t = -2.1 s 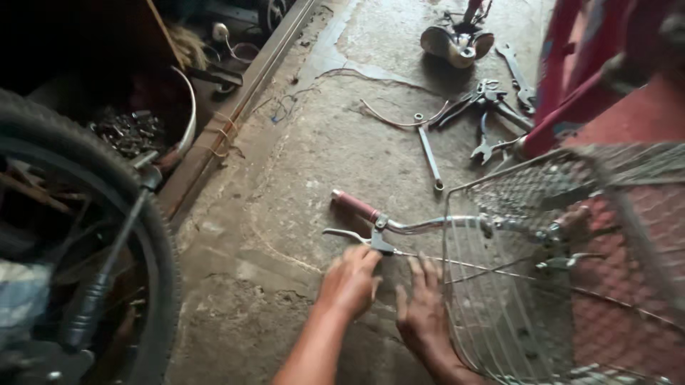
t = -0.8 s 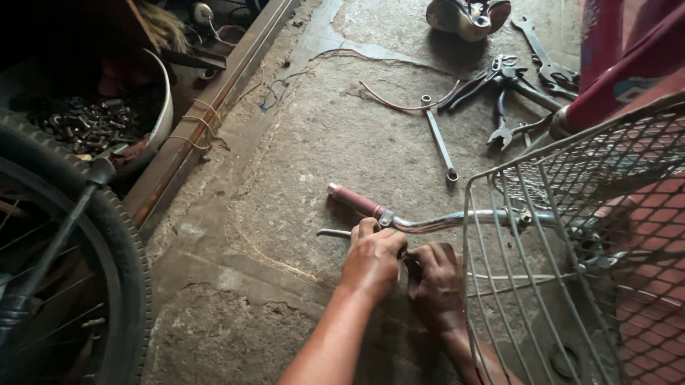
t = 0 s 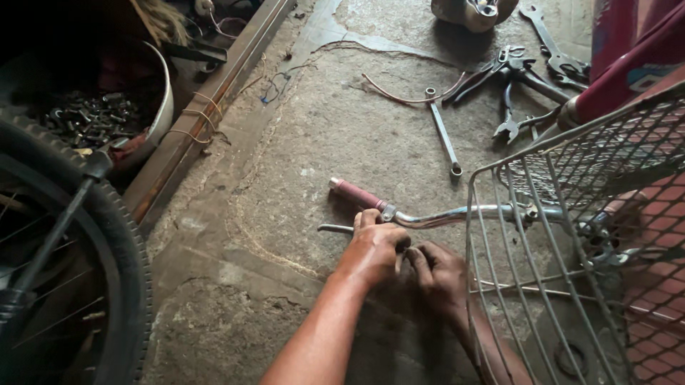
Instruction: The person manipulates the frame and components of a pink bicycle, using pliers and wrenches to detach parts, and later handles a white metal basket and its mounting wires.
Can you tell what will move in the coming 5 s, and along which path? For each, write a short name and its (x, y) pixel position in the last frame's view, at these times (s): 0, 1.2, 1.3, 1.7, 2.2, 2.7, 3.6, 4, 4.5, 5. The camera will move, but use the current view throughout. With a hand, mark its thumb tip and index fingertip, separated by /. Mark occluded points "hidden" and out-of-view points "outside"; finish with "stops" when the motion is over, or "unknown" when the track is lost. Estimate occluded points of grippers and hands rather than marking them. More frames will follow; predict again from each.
brake cable with pale housing: (522, 289) (532, 304) (527, 303) (522, 296) (519, 294) (518, 294) (523, 297) (526, 299) (522, 292) (518, 292)
silver brake lever: (345, 229) (376, 233) (370, 232) (367, 226) (370, 225) (371, 218) (348, 216) (350, 223) stops
left hand: (398, 250)/(407, 241) (385, 247)/(399, 187) (371, 248)/(383, 181) (357, 219)/(374, 188) (363, 215)/(375, 178) (367, 227)/(379, 181) (406, 240)/(413, 230) (381, 260)/(361, 212) (376, 266)/(353, 226) (375, 266)/(354, 226)
right hand: (413, 251)/(412, 250) (421, 248)/(418, 243) (419, 249)/(417, 245) (417, 252)/(416, 248) (418, 247)/(417, 241) (418, 242)/(417, 239) (417, 243)/(416, 235) (415, 242)/(415, 242) (407, 250)/(409, 236) (404, 249)/(406, 244)

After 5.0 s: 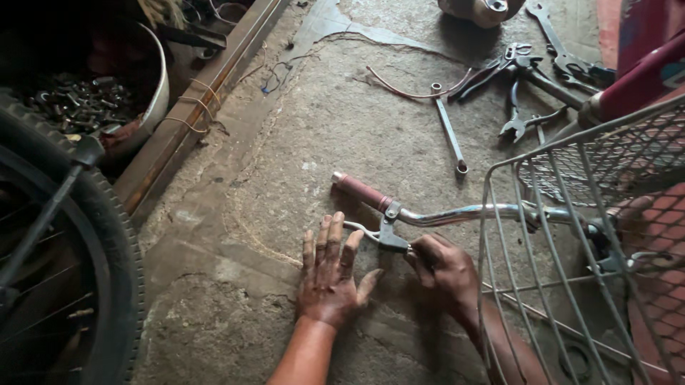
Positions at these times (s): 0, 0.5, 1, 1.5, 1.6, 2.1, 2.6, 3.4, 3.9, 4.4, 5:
brake cable with pale housing: (524, 307) (524, 306) (518, 313) (519, 312) (519, 310) (516, 310) (518, 305) (524, 322) (523, 343) (528, 317) (515, 301)
silver brake lever: (358, 227) (358, 227) (358, 227) (343, 227) (344, 225) (342, 227) (344, 227) (344, 230) (346, 227) (342, 229) (360, 237)
left hand: (377, 273)/(359, 230) (378, 275)/(358, 231) (398, 276)/(399, 238) (397, 252)/(406, 252) (400, 250)/(407, 248) (396, 249)/(405, 249) (393, 257)/(415, 240) (392, 243)/(412, 225) (387, 249)/(411, 228) (399, 261)/(410, 242) (360, 252)/(374, 185)
right hand: (409, 257)/(410, 252) (408, 255)/(414, 251) (414, 258)/(413, 249) (414, 255)/(415, 248) (417, 255)/(417, 248) (415, 259)/(415, 254) (418, 259)/(415, 251) (423, 258)/(419, 255) (422, 260)/(420, 260) (419, 266)/(419, 250) (416, 260)/(418, 260)

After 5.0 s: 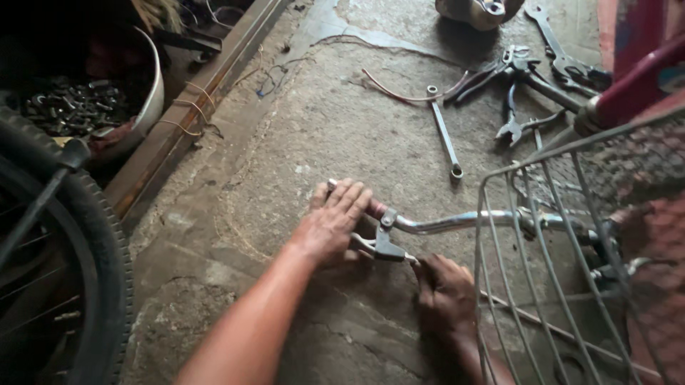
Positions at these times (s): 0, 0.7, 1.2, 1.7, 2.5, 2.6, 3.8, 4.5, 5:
brake cable with pale housing: (520, 313) (515, 306) (504, 307) (503, 300) (497, 308) (499, 304) (528, 303) (527, 307) (525, 286)
silver brake lever: (360, 242) (366, 231) (363, 229) (364, 221) (360, 226) (360, 223) (321, 225) (371, 237) (346, 221)
left hand: (359, 255)/(376, 187) (362, 237)/(369, 174) (357, 224)/(366, 188) (355, 208)/(366, 183) (359, 213)/(365, 188) (361, 220)/(368, 185) (396, 256)/(405, 199) (376, 256)/(394, 191) (404, 258)/(379, 202)
right hand: (417, 266)/(419, 266) (416, 255)/(417, 258) (414, 259)/(416, 259) (412, 256)/(415, 253) (410, 261)/(412, 257) (412, 262)/(412, 256) (422, 256)/(422, 253) (413, 255)/(416, 240) (414, 250)/(418, 243)

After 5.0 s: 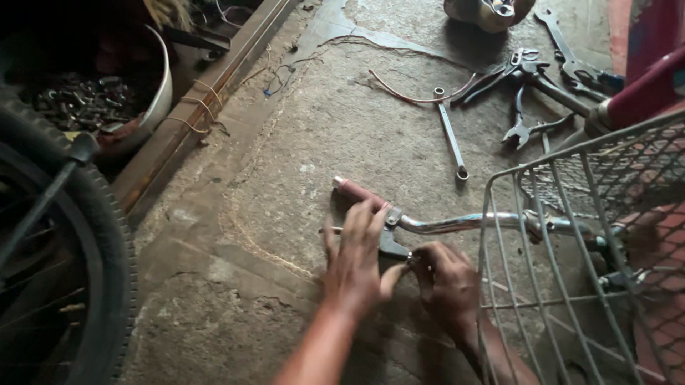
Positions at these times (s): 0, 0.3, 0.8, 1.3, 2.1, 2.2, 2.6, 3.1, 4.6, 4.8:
brake cable with pale housing: (522, 299) (518, 302) (518, 311) (514, 296) (518, 292) (515, 289) (512, 289) (511, 303) (501, 295) (500, 298)
left hand: (401, 268)/(377, 211) (398, 280)/(371, 234) (395, 277)/(373, 238) (393, 276)/(371, 239) (396, 269)/(373, 241) (393, 266)/(377, 257) (383, 253)/(373, 262) (391, 253)/(371, 261) (387, 248)/(365, 251) (388, 249)/(365, 254)
right hand: (411, 260)/(416, 253) (409, 260)/(415, 261) (412, 262)/(412, 256) (407, 263)/(409, 254) (413, 255)/(416, 256) (411, 259)/(416, 256) (408, 259)/(411, 252) (405, 256)/(411, 255) (395, 254)/(399, 245) (394, 254)/(400, 250)

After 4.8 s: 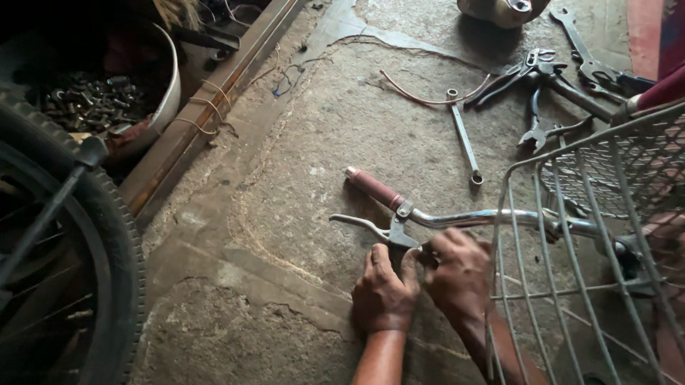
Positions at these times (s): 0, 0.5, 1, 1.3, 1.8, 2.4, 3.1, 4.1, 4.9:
brake cable with pale housing: (535, 299) (533, 294) (528, 299) (529, 292) (529, 297) (538, 311) (534, 301) (526, 316) (527, 335)
left hand: (413, 248)/(388, 253) (405, 248)/(388, 252) (400, 251)/(388, 256) (400, 250)/(389, 255) (413, 253)/(418, 241) (414, 248)/(423, 236) (409, 248)/(422, 236) (403, 246)/(415, 246) (396, 257)/(414, 244)

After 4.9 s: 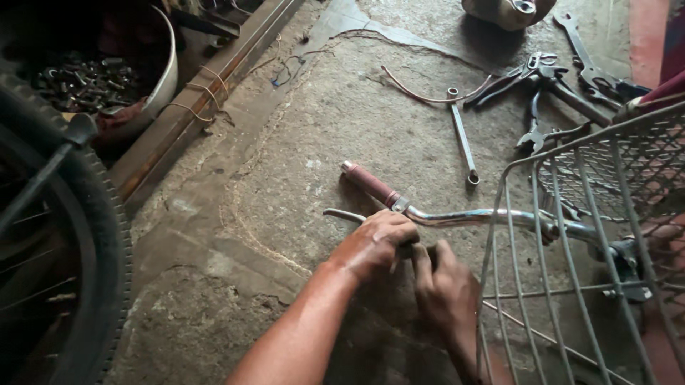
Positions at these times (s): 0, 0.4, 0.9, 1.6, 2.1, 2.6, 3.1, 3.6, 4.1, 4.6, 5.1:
brake cable with pale housing: (524, 327) (519, 326) (533, 295) (490, 340) (484, 348) (379, 275) (372, 252) (360, 202) hidden hidden hidden
silver brake lever: (352, 216) (370, 236) (378, 235) (382, 223) (387, 215) (385, 206) (380, 205) (368, 235) stops
left hand: (397, 249)/(415, 236) (374, 249)/(398, 191) (378, 213)/(397, 191) (370, 235)/(377, 178) (378, 184)/(391, 183) (373, 185)/(391, 163) (372, 215)/(384, 166) (340, 195)/(383, 178) unknown
right hand: (415, 251)/(425, 253) (407, 247)/(408, 245) (414, 254)/(416, 249) (396, 257)/(400, 247) (392, 254)/(394, 253) (382, 237)/(383, 233) (376, 228)/(371, 214) (398, 206)/(383, 169) unknown

